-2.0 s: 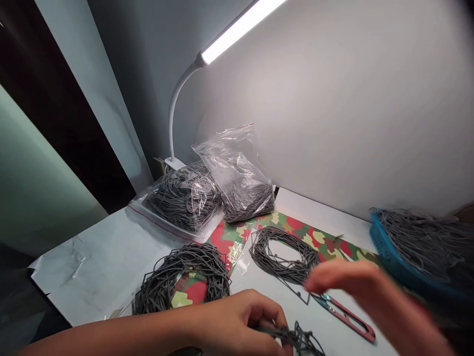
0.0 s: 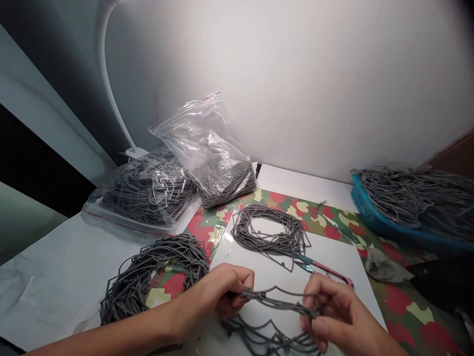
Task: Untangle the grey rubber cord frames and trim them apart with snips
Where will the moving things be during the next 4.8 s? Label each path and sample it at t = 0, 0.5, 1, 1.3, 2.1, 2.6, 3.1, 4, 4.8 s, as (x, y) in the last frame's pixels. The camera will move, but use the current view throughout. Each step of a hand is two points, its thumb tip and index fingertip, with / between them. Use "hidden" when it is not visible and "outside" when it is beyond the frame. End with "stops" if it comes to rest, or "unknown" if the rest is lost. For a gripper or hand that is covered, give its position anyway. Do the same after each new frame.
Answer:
bunch of grey rubber cord frames: (276, 320) (270, 327) (265, 334) (269, 335) (270, 330) (273, 333) stops
left hand: (247, 287)/(233, 303) (266, 325)/(272, 259) (256, 338)/(263, 335) (263, 340)/(255, 333) (258, 330)/(251, 325) (265, 341)/(255, 330) (263, 334)/(254, 330) (263, 339)/(254, 331) (254, 329)/(249, 324)

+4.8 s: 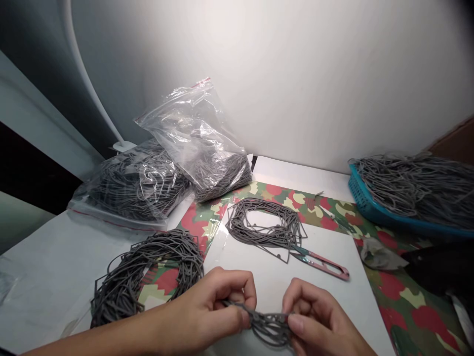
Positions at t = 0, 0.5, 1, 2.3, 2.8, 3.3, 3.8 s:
bunch of grey rubber cord frames: (267, 326) (268, 329) (254, 324) (268, 335) (265, 326) (260, 338) (266, 339)
left hand: (247, 324)/(242, 318) (247, 335)/(242, 329) outside/(274, 292) (257, 314)/(227, 312) (264, 330)/(270, 275) outside/(273, 343) outside/(248, 351)
right hand: (286, 316)/(284, 323) (285, 321)/(285, 325) (282, 328)/(281, 325) (305, 343)/(303, 339) (297, 354)/(295, 345) (282, 351)/(282, 345) (282, 348)/(279, 340)

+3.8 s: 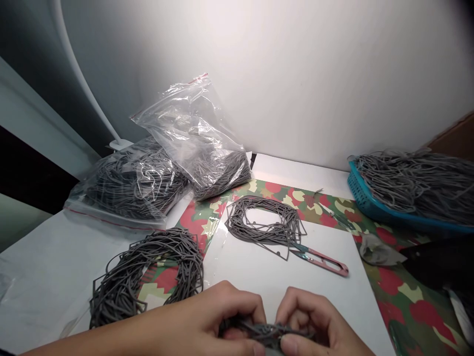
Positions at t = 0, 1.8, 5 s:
left hand: (264, 355)/(248, 348) (261, 319)/(231, 348) outside

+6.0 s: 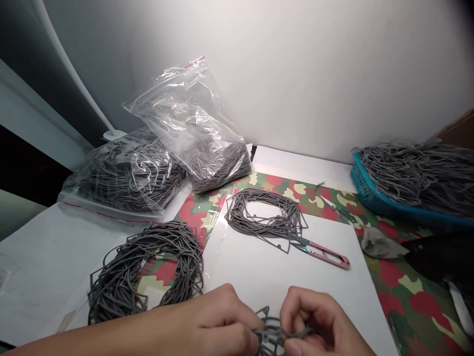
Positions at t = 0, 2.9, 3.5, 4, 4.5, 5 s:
bunch of grey rubber cord frames: (270, 334) (267, 318) (277, 310) stops
left hand: (256, 352)/(225, 351) (262, 307)/(261, 309) (263, 285)/(257, 292) (274, 305)/(264, 314) (272, 308)/(263, 322) (267, 294)/(251, 327)
right hand: (283, 348)/(289, 339) (282, 350)/(281, 349) (309, 320)/(311, 334) (306, 303)/(324, 327) (306, 297)/(329, 336) (303, 291)/(326, 340)

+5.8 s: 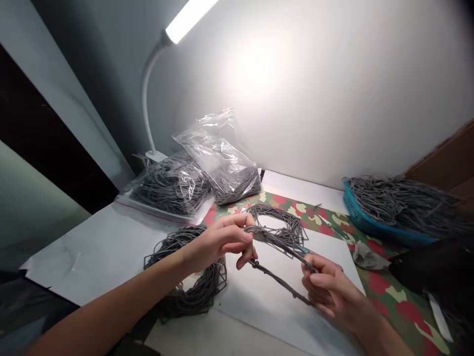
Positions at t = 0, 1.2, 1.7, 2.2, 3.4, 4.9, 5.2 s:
bunch of grey rubber cord frames: (280, 257) (186, 246) (190, 238) hidden hidden hidden hidden
thin bunch of grey rubber cord frames: hidden hidden hidden hidden (264, 210) (334, 189) (357, 185)
left hand: (254, 239)/(247, 238) (174, 256)/(179, 260) (168, 267)/(186, 250) (217, 241)/(222, 239) (253, 208)/(252, 204) (258, 224)/(261, 222) (260, 223)/(261, 221)
right hand: (309, 274)/(308, 279) (205, 260)/(194, 262) (191, 275)/(193, 250) (252, 225)/(256, 228) (260, 205)/(262, 204) (348, 159)/(349, 173) (374, 149)/(375, 164)

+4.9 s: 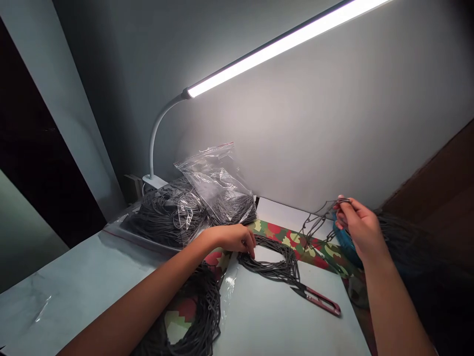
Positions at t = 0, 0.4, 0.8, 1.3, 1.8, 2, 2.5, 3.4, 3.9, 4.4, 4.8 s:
thin bunch of grey rubber cord frames: (326, 223) (345, 223) (353, 248) (298, 242) (294, 246) (299, 264) (295, 262) (272, 263) (296, 257) (325, 231) (295, 250)
left hand: (256, 257)/(258, 254) (258, 256)/(259, 253) (267, 233)/(274, 238) (297, 228)/(312, 252) (297, 222)/(293, 255) (298, 221)/(292, 256) (299, 219)/(298, 262) (304, 226)/(308, 254) (302, 230)/(302, 261) (298, 236)/(296, 242) (296, 238)/(294, 242)
right hand: (335, 197)/(337, 209) (354, 193)/(357, 205) (360, 198)/(360, 216) (303, 227)/(305, 230) (301, 255)/(310, 255) (308, 261)/(317, 261) (333, 247)/(333, 250) (313, 253)/(295, 227) (344, 218)/(339, 228) (377, 198)/(377, 216) (315, 215)/(310, 200)

